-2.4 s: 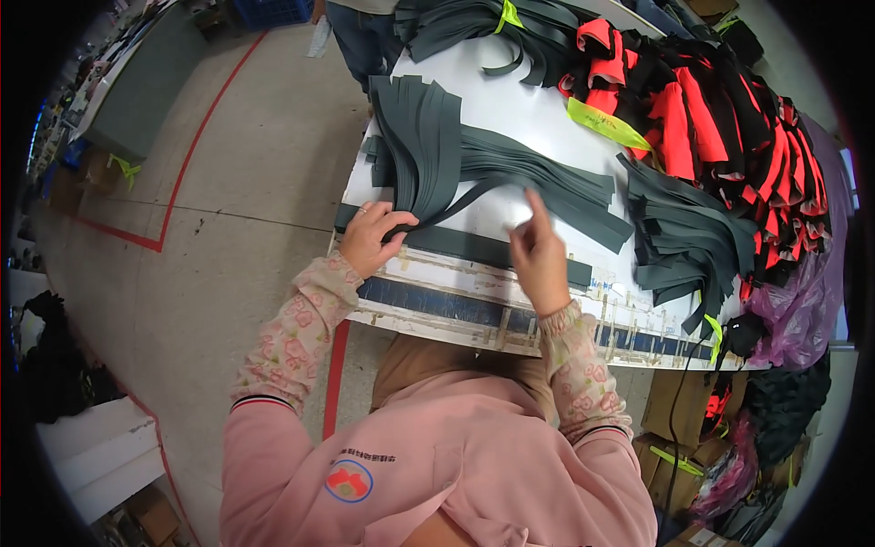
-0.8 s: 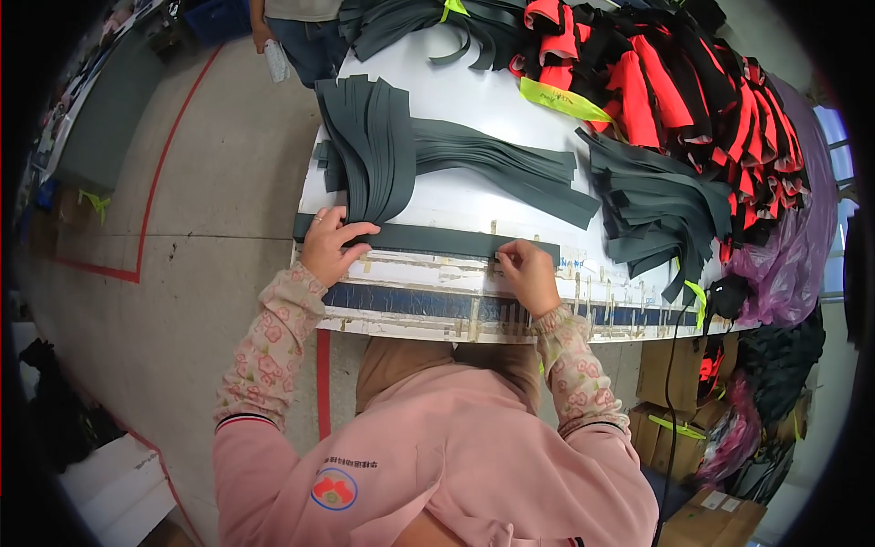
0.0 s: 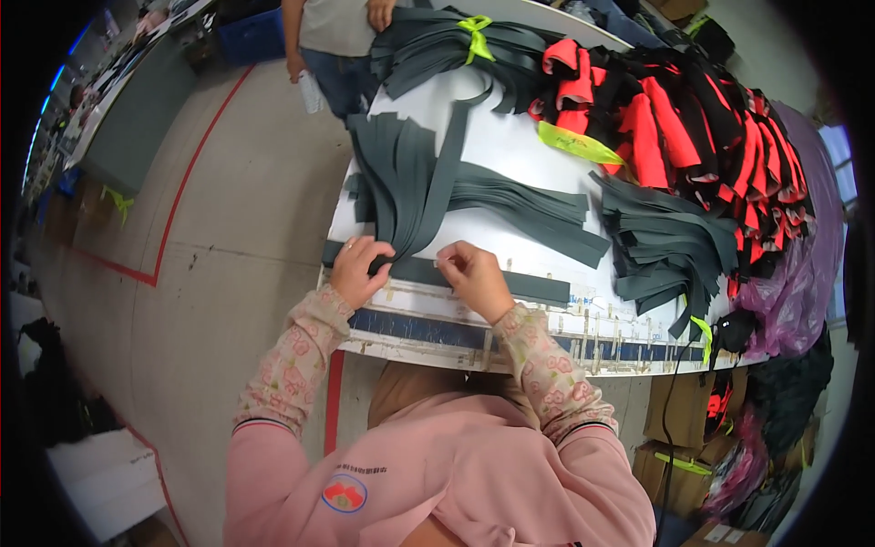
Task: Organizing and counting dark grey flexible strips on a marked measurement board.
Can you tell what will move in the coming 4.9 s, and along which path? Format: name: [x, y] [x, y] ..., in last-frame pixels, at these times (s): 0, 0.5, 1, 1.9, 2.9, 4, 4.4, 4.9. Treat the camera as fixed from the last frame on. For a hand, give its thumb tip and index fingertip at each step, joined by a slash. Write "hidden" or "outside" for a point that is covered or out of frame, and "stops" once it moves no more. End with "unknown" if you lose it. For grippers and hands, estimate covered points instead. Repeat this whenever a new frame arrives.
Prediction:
bundle of dark grey strips: [406, 194] [402, 193] [401, 193] [401, 194] [404, 192] [405, 197] [401, 188] [430, 168]
left hand: [386, 266]/[390, 253] [387, 265]/[387, 249] [388, 270]/[402, 266] [389, 272]/[400, 259] [390, 268]/[402, 248] [387, 268]/[398, 250] [390, 282]/[400, 251] [371, 203]/[400, 177]
right hand: [443, 265]/[444, 259] [401, 273]/[405, 270] [498, 273]/[497, 274] [503, 295]/[501, 293] [402, 272]/[405, 273] [517, 292]/[517, 290] [549, 299]/[548, 304] [567, 320]/[564, 317]

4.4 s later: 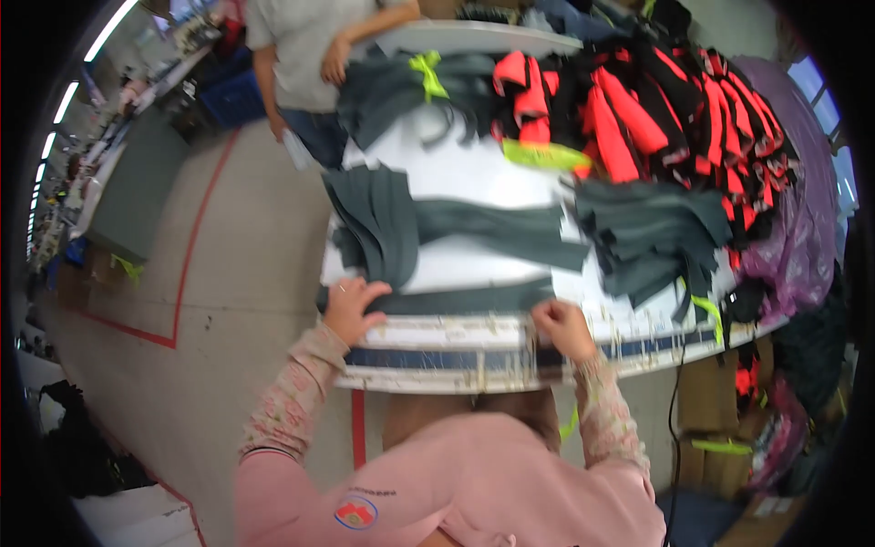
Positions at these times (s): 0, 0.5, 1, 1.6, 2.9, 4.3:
bundle of dark grey strips: [380, 235] [398, 214] [491, 92] [744, 188] hidden hidden
bundle of dark grey strips: [465, 222] [465, 222] [465, 222] [465, 222] [457, 225] [453, 267]
left hand: [384, 323]/[388, 293] [351, 254]/[372, 227] [408, 12]/[452, 5] [687, 159]/[699, 145] [436, 254]/[442, 203] [424, 288]/[434, 258]
right hand: [538, 314]/[538, 320] [559, 331]/[556, 329] [559, 340]/[557, 338] [567, 340]/[564, 335] [595, 294]/[601, 281] [499, 262]/[495, 249]

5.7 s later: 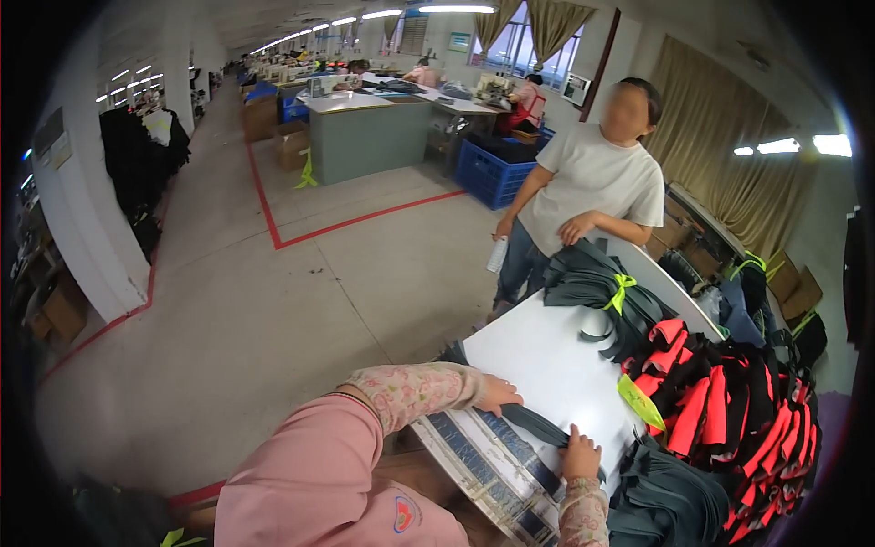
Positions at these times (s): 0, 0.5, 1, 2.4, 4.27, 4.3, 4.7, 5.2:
bundle of dark grey strips: [526, 418] [517, 421] [507, 409] [529, 421] [529, 402] [529, 403] [527, 411] [542, 414]
left hand: [497, 417]/[520, 405] [486, 418]/[515, 407] [467, 399]/[486, 384] [455, 389]/[467, 376] [464, 382]/[478, 365] [463, 382]/[477, 365] [460, 380]/[472, 368] [470, 374]/[482, 362]
right hand: [558, 455]/[573, 427] [555, 471]/[575, 439] [563, 471]/[578, 450] [574, 475]/[607, 459] [568, 476]/[584, 462] [568, 477]/[582, 463] [570, 476]/[588, 463] [483, 394]/[501, 366]

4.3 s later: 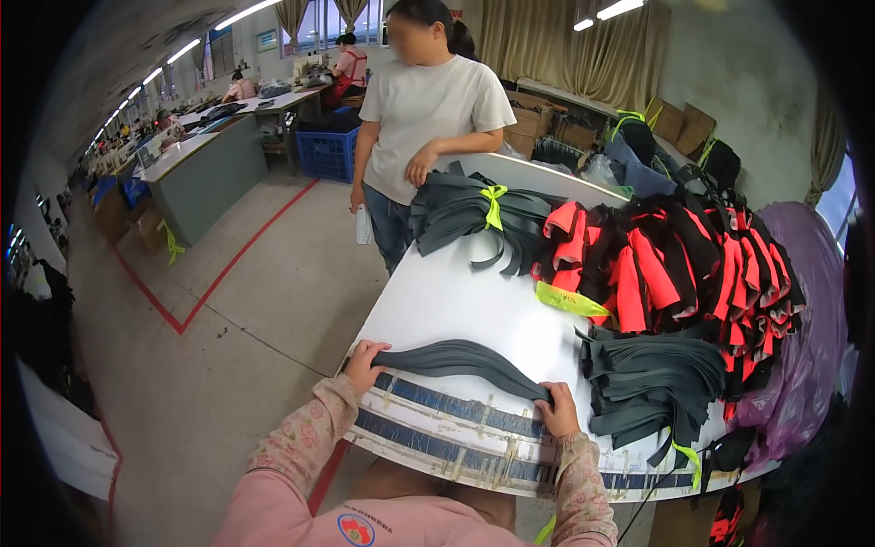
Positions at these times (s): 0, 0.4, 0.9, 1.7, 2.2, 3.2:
bundle of dark grey strips: [458, 358] [461, 366] [475, 363] [436, 381] [426, 400] [431, 449]
left hand: [386, 371]/[389, 349] [383, 370]/[386, 353] [386, 361]/[390, 345] [453, 366]/[506, 281] [476, 443]/[508, 358] [479, 496]/[525, 414]
right hand: [539, 406]/[544, 387] [540, 404]/[550, 384] [408, 375]/[409, 339] [460, 355]/[430, 295] [533, 491]/[597, 171] [525, 496]/[444, 376]

